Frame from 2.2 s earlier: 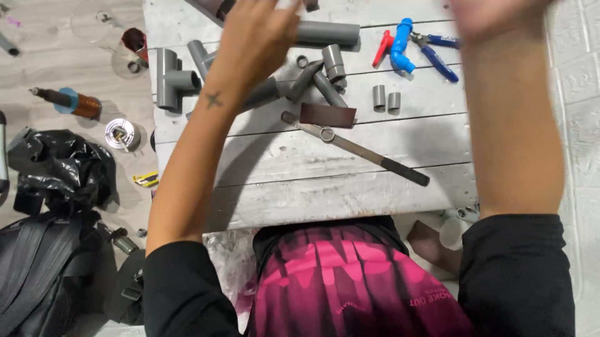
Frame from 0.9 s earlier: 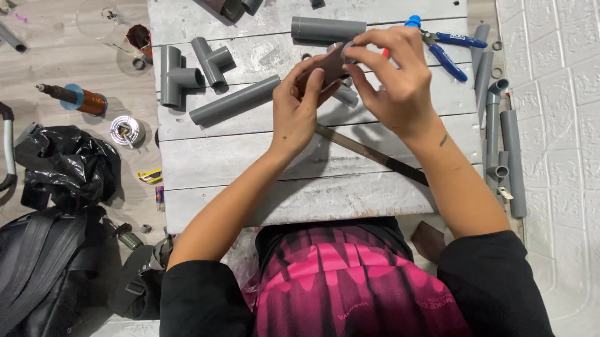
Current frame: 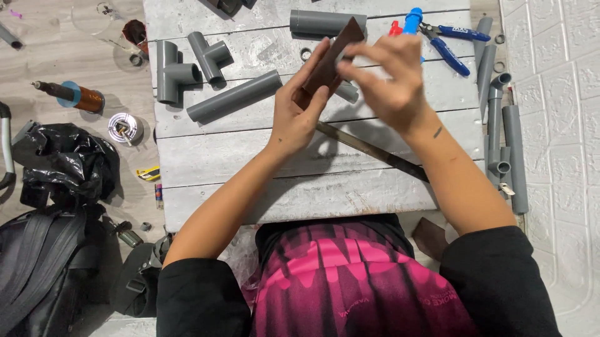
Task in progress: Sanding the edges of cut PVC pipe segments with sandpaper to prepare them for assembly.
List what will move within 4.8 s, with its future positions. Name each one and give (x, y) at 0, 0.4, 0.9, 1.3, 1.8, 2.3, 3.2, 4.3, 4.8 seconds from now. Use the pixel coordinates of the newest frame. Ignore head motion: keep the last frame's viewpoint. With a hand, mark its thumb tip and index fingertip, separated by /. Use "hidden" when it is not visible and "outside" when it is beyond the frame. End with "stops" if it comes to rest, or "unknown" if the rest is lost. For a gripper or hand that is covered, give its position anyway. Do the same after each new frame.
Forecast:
dark brown sandpaper strip: (335, 58) (337, 62) (338, 64) (339, 62) (337, 64) (338, 68) (349, 75) (345, 62) (350, 59)
thin gray PVC pipe ring: (343, 64) (338, 67) (339, 66) (334, 76) (344, 68) (328, 84) (327, 74) (309, 54) (304, 49)
left hand: (331, 88)/(329, 48) (332, 88)/(329, 45) (334, 87)/(337, 48) (332, 88)/(337, 49) (333, 89)/(339, 50) (338, 89)/(344, 58) (327, 75)/(325, 59) (314, 64)/(305, 44) (306, 60)/(296, 27)
right hand: (348, 62)/(341, 62) (348, 64)/(334, 69) (349, 68)/(335, 70) (346, 71)/(336, 73) (356, 67)/(344, 70) (338, 89)/(335, 82) (335, 81)/(329, 64) (361, 79)/(339, 57) (359, 79)/(334, 66)

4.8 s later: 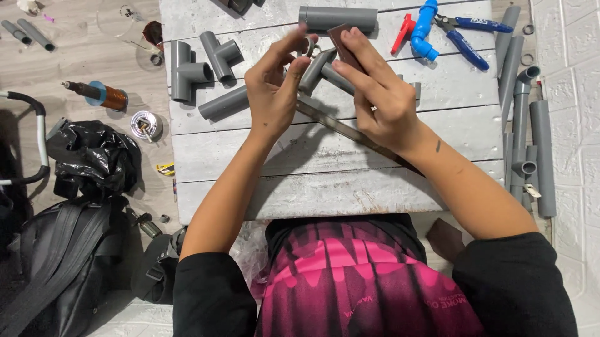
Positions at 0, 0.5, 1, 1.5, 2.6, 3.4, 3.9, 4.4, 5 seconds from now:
dark brown sandpaper strip: (352, 56) (351, 56) (342, 68) (331, 70) (345, 70) (339, 79) (342, 75) (339, 72) (344, 71)
thin gray PVC pipe ring: (306, 47) (313, 53) (320, 58) hidden (326, 61) (325, 61) (336, 77) (337, 74) (330, 73)
left hand: (308, 58)/(298, 25) (314, 61)/(315, 39) (319, 68)/(322, 46) (319, 72)/(322, 51) (328, 75)/(318, 48) (329, 73)/(321, 52) (337, 82)/(330, 63) (337, 81)/(328, 64) (332, 84)/(326, 63)
right hand: (363, 76)/(335, 64) (355, 84)/(346, 50) (337, 95)/(334, 60) (339, 96)/(323, 77) (360, 85)/(351, 42) (339, 101)/(336, 56) (340, 111)/(336, 50) (352, 98)/(333, 48) (353, 98)/(347, 55)

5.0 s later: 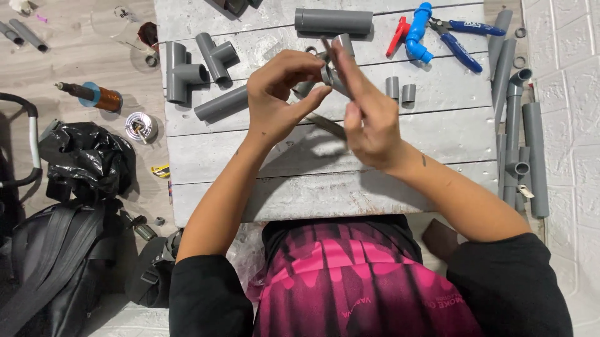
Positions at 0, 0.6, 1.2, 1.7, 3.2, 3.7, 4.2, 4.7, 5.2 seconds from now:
dark brown sandpaper strip: (340, 73) (333, 83) (327, 74) (348, 58) (333, 85) (332, 78) (355, 52) (350, 66) (343, 75)
thin gray PVC pipe ring: (326, 76) (319, 65) (315, 67) (311, 69) (321, 69) (330, 85) (325, 132) (331, 177) (331, 116)
left hand: (329, 86)/(322, 66) (324, 77)/(314, 53) (326, 92)/(325, 70) (312, 83)/(312, 57) (326, 82)/(319, 67) (334, 92)/(330, 76) (318, 143)/(325, 120) (318, 188)/(334, 166) (331, 122)/(319, 88)
right hand: (349, 100)/(343, 57) (335, 98)/(332, 59) (347, 96)/(335, 68) (367, 82)/(344, 62) (338, 98)/(332, 66) (343, 97)/(335, 67) (361, 86)/(339, 70) (350, 108)/(332, 97) (329, 124)/(328, 105)

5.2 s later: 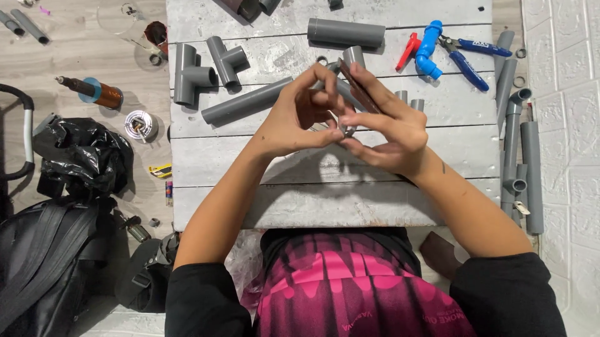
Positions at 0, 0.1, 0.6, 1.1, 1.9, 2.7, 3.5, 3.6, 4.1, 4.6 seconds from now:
dark brown sandpaper strip: (359, 89) (358, 83) (336, 76) (331, 89) (345, 69) (350, 71) (349, 75) (348, 75) (352, 78) (352, 82)
thin gray PVC pipe ring: (345, 128) (353, 120) (368, 103) (354, 90) (364, 74) (366, 71) (366, 69) (358, 78) (360, 80) (360, 83)
left hand: (345, 134)/(334, 100) (343, 120)/(331, 83) (322, 78)/(318, 75) (326, 76)/(329, 68) (342, 98)/(345, 56) (344, 104)/(345, 51) (343, 105)/(347, 55) (343, 106)/(349, 55) (343, 110)/(352, 58) (343, 113)/(352, 62)
right hand: (341, 136)/(342, 117) (348, 130)/(348, 108) (377, 110)/(361, 92) (350, 97)/(354, 95) (366, 80)/(355, 79) (378, 76)/(359, 76) (368, 72)/(357, 73) (367, 78)/(353, 77) stops

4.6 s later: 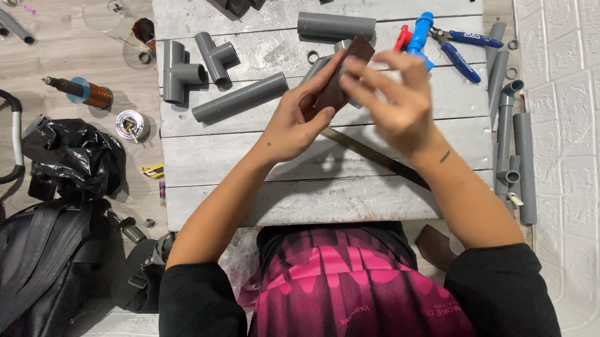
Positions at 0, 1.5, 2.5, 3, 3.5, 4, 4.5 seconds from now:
thin gray PVC pipe ring: (351, 76) (349, 68) (341, 83) (346, 75) (364, 56) (341, 86) (364, 60)
right hand: (361, 73)/(345, 73) (348, 83)/(345, 75) (348, 92)/(336, 86) (357, 84)/(340, 74) (371, 71)/(358, 55) (350, 89)/(341, 76) (359, 70)/(356, 56)

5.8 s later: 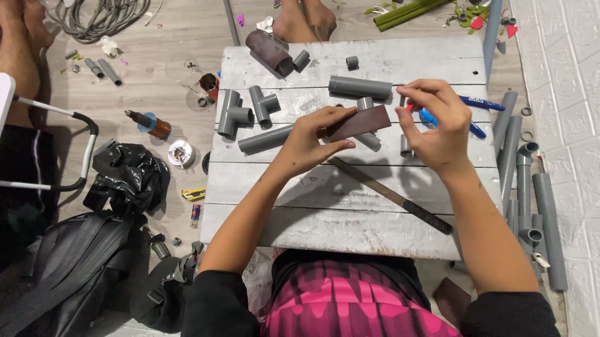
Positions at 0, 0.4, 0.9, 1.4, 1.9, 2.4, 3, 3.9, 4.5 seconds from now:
dark brown sandpaper strip: (356, 124) (343, 103) (357, 113) (481, 166) (504, 188) (523, 206) (369, 122) (361, 118) (359, 120)
thin gray PVC pipe ring: (403, 101) hidden hidden hidden (349, 175) (340, 131) (355, 111) (355, 132) (344, 111)
left hand: (353, 144)/(356, 108) (341, 124)/(338, 85) (350, 130)/(357, 100) (361, 176)/(367, 153) (352, 180)/(355, 173) (338, 138)/(340, 117) (350, 118)/(349, 101) (356, 138)/(353, 118) (346, 121)/(339, 99)
right hand: (397, 103)/(399, 90) (378, 150)/(375, 134) (368, 145)/(372, 149) (503, 159)/(515, 186) outside (545, 203)/(540, 210) (369, 133)/(384, 154) (356, 131)/(371, 149) (356, 135)/(375, 159)

